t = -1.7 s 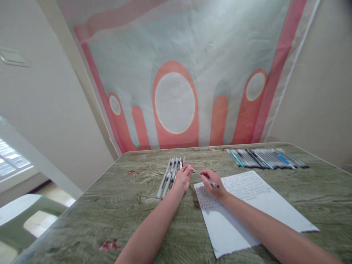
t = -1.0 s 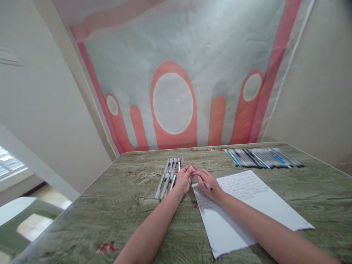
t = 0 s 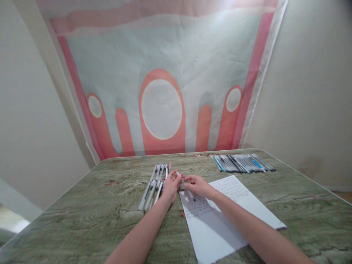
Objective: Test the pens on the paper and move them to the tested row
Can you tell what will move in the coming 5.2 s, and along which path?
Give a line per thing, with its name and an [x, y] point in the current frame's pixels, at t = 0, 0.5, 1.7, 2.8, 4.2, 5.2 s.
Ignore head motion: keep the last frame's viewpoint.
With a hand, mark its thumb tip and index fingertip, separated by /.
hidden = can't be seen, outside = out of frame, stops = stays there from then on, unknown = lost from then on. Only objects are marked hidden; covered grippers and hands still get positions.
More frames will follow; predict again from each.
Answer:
white pen: hidden [158, 196] [158, 196] [158, 196] hidden [181, 190]
left hand: [181, 175]/[177, 171] [192, 187]/[188, 178] [192, 191]/[193, 183] [196, 198]/[196, 192] unknown
right hand: [186, 185]/[184, 182] [215, 164]/[214, 164] unknown

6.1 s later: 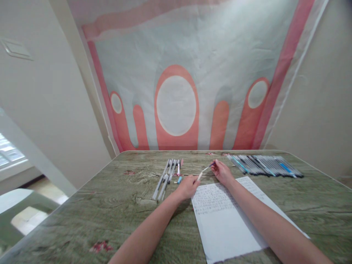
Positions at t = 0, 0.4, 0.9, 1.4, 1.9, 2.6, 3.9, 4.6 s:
white pen: [198, 180] [198, 181] [199, 180] [199, 179] [200, 180] [209, 182] [208, 185] [208, 185]
left hand: [199, 182]/[199, 186] [200, 182]/[200, 185] [200, 182]/[200, 186] [199, 179]/[199, 181] [180, 179]/[178, 181] [190, 175]/[190, 173] [195, 174]/[194, 174] [196, 175]/[195, 175]
right hand: [216, 160]/[215, 162] [216, 161]/[215, 162] [208, 166]/[205, 169] [204, 174]/[202, 177] [205, 171]/[202, 173] [205, 172]/[201, 174] [200, 180]/[202, 179] [199, 178]/[202, 180]

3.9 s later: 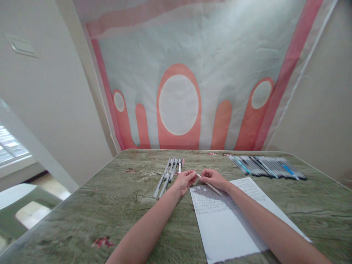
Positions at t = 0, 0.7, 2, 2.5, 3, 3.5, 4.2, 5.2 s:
right hand: [201, 179]/[203, 179] [201, 178]/[203, 179] [201, 176]/[203, 182] [201, 177]/[202, 180] [199, 178]/[201, 176] [199, 174]/[200, 178] stops

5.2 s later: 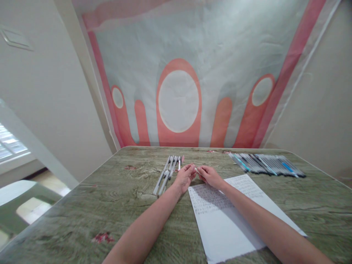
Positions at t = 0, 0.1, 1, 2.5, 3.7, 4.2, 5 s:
left hand: [194, 168]/[193, 166] [194, 168]/[193, 168] [192, 166]/[194, 166] [191, 165]/[193, 164] [189, 165]/[191, 163] [190, 165]/[192, 163] [184, 161]/[186, 159]

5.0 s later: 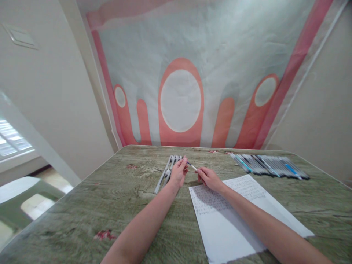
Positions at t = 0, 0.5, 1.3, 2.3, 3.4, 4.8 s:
left hand: [186, 160]/[187, 159] [181, 159]/[183, 159] [190, 164]/[188, 164] [185, 162]/[187, 164] [190, 164]/[191, 166] [191, 165]/[192, 165]

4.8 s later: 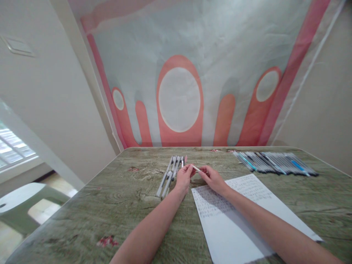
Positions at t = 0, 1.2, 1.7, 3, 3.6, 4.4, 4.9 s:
white pen: [206, 176] [241, 159] [276, 188] [278, 187] [223, 171] [220, 175] [212, 184]
light blue pen cap: hidden [184, 176] [184, 176] [184, 176] [184, 176] [190, 173] [193, 171]
left hand: [192, 166]/[194, 166] [216, 200]/[216, 186] [214, 197]/[215, 183] [214, 197]/[214, 183] [215, 201]/[215, 187] [194, 178]/[194, 175] [194, 168]/[194, 168]
right hand: [201, 173]/[201, 174] [239, 159]/[232, 160] [259, 189]/[262, 193] [260, 187]/[263, 192] [218, 167]/[214, 167] [216, 170]/[214, 172] [207, 182]/[204, 179]

